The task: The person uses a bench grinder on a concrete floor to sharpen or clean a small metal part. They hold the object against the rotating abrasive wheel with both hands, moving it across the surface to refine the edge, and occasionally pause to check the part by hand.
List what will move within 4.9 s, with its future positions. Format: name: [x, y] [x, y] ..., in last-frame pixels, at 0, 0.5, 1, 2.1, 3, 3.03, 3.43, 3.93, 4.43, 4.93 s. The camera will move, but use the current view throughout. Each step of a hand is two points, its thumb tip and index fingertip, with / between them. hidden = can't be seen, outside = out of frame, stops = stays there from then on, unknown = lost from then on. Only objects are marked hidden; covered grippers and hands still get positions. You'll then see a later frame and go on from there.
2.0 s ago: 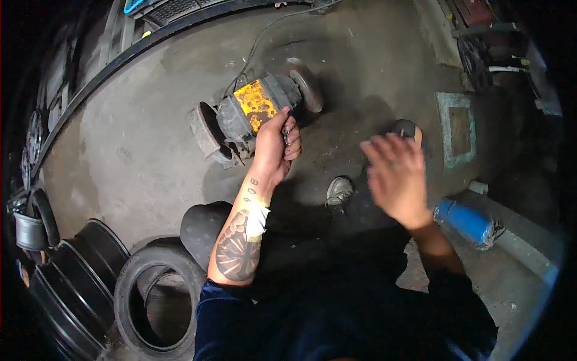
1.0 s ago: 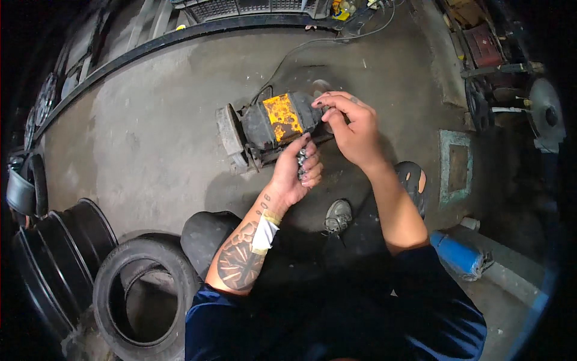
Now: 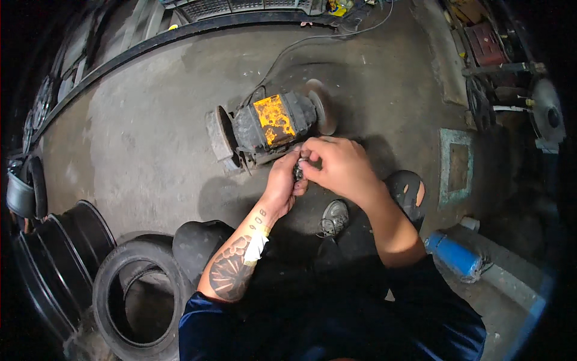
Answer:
small silver metal nut: hidden [310, 147] [309, 152] [307, 157] [338, 142] [337, 141] [341, 142] [336, 141] [314, 137] [308, 142]
left hand: [295, 147]/[305, 159] [303, 141]/[312, 153] [304, 139]/[308, 147] [302, 141]/[301, 162] [329, 155]/[327, 161] [329, 156]/[326, 161] [305, 122]/[297, 130] [287, 84]/[285, 94] [296, 90]/[293, 102] [282, 94]/[282, 103]
right hand: [306, 163]/[311, 152] [313, 151]/[309, 137] [315, 155]/[313, 133] [314, 160]/[313, 157] [341, 141]/[340, 145] [340, 141]/[339, 145] [343, 142]/[343, 146] [339, 140]/[338, 145] [316, 141]/[322, 127] [315, 142]/[318, 134]

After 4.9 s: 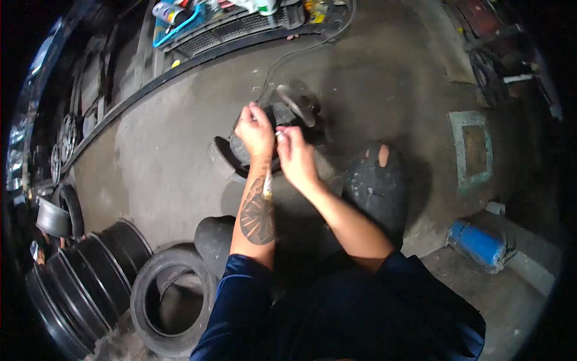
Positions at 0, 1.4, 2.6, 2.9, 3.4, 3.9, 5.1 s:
small silver metal nut: [279, 134] [351, 110] [295, 116] [304, 125] [311, 130] [312, 156] [230, 81]
left hand: [254, 101]/[258, 109] [241, 97]/[243, 109] [241, 95]/[244, 108] [244, 95]/[248, 109] [239, 92]/[246, 107] [245, 85]/[247, 100] [225, 81]/[232, 88]
right hand: [283, 134]/[286, 127] [355, 110]/[351, 109] [300, 124]/[296, 112] [304, 134]/[302, 120] [310, 146]/[310, 128] [311, 161]/[313, 159] [232, 75]/[234, 78]

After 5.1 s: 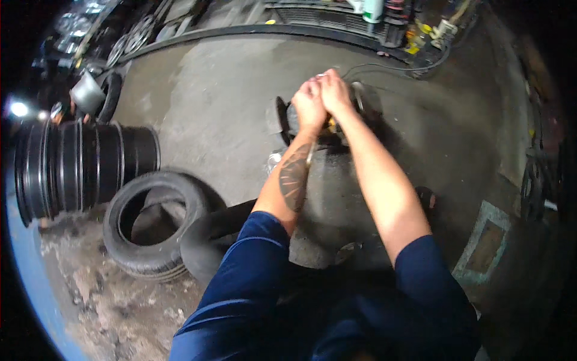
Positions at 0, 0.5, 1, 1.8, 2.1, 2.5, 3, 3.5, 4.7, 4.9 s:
small silver metal nut: [320, 76] hidden hidden [379, 165] [398, 145] [399, 144] [396, 150] [405, 151] [451, 39] [464, 53]
black power cord: [401, 69] [401, 69] [401, 69] [401, 69] [401, 69] [401, 69] [401, 69] [401, 69] [419, 65] [411, 73]
left hand: [317, 76]/[319, 84] [311, 80]/[318, 92] [309, 78]/[312, 94] [327, 79]/[320, 88] [332, 79]/[324, 88] [332, 75]/[325, 84] [334, 71]/[326, 79] [338, 72]/[329, 80] stops
right hand: [325, 72]/[325, 75] [320, 81]/[322, 84] [324, 82]/[325, 84] [382, 161]/[378, 157] [404, 146]/[394, 148] [406, 145]/[394, 147] [401, 152]/[391, 153] [411, 154]/[399, 155] [452, 39]/[446, 38] [458, 58]/[452, 56]

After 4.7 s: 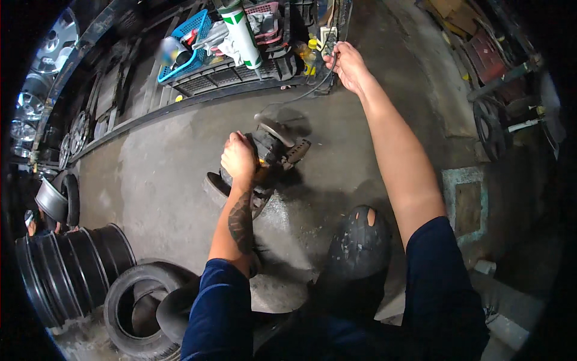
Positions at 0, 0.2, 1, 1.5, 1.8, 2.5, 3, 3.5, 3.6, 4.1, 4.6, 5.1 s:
small silver metal nut: [336, 44] [353, 51] [274, 186] [278, 178] [281, 173] [288, 158] [248, 153] [246, 154] [247, 153] [243, 156] [348, 62] [349, 54]
black power cord: [316, 88] [309, 99] [309, 99] [309, 99] [309, 99] [309, 99] [309, 99] [309, 99] [309, 99] [309, 99] [309, 99] [320, 94]
right hand: [337, 44]/[331, 46] [349, 59]/[343, 61] [275, 185]/[275, 183] [273, 181]/[274, 180] [269, 187]/[271, 181] [282, 158]/[278, 150] [248, 154]/[248, 140] [245, 158]/[247, 140] [246, 157]/[248, 140] [243, 158]/[245, 142] [348, 65]/[346, 62] [354, 53]/[350, 57]

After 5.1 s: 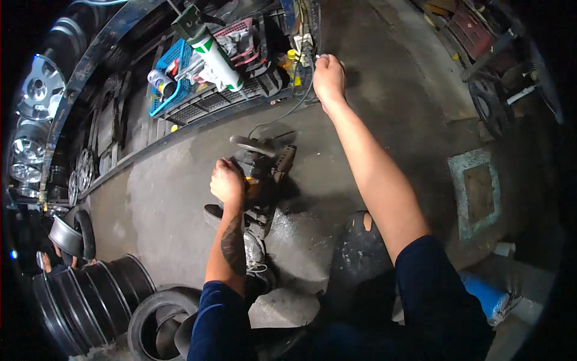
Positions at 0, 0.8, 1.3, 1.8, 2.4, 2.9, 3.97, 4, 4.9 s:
small silver metal nut: [319, 57] [265, 92] [263, 90] [261, 88] [259, 90] [258, 98] [312, 164] [313, 164] [225, 270]
black power cord: [299, 104] [277, 96] [262, 99] [261, 99] [259, 100] [259, 102] [297, 95] stops
left hand: [227, 157]/[226, 166] [228, 158]/[228, 166] [228, 157]/[228, 166] [227, 156]/[227, 166] [227, 155]/[226, 164] [227, 154]/[226, 163] [223, 158]/[225, 165] [225, 156]/[226, 163] [194, 345]/[201, 352]
right hand: [323, 55]/[321, 60] [266, 87]/[263, 94] [264, 86]/[264, 93] [263, 86]/[262, 94] [260, 87]/[259, 94] [257, 94]/[257, 103] [311, 152]/[305, 160] [311, 156]/[306, 165] [230, 269]/[230, 272]

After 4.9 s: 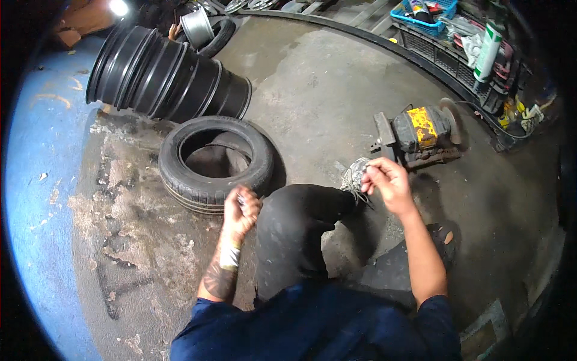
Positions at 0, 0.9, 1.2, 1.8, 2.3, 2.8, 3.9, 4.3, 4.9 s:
handful of small metal nuts: [241, 199] [296, 194] [289, 196] [278, 201] [270, 204] stops
small silver metal nut: [366, 164] [304, 184] [330, 191] hidden hidden hidden hidden hidden hidden
black rubber car tire: [216, 162] [216, 162] [216, 162] [216, 162] [216, 162] [216, 167] [246, 109] [308, 93] [309, 93]
left hand: [240, 182]/[239, 193] [295, 180]/[298, 190] [279, 201]/[284, 205] [284, 206]/[279, 204] [289, 211]/[283, 209] [164, 173]/[151, 178] [242, 94]/[219, 71] [311, 146]/[294, 118] [305, 137]/[298, 110]
right hand: [371, 168]/[366, 170] [309, 184]/[307, 181] [331, 192]/[331, 190] [363, 218]/[361, 217] [373, 215]/[371, 213] [357, 210]/[358, 206] [422, 153]/[406, 107] [420, 152]/[404, 108] [421, 162]/[412, 115]

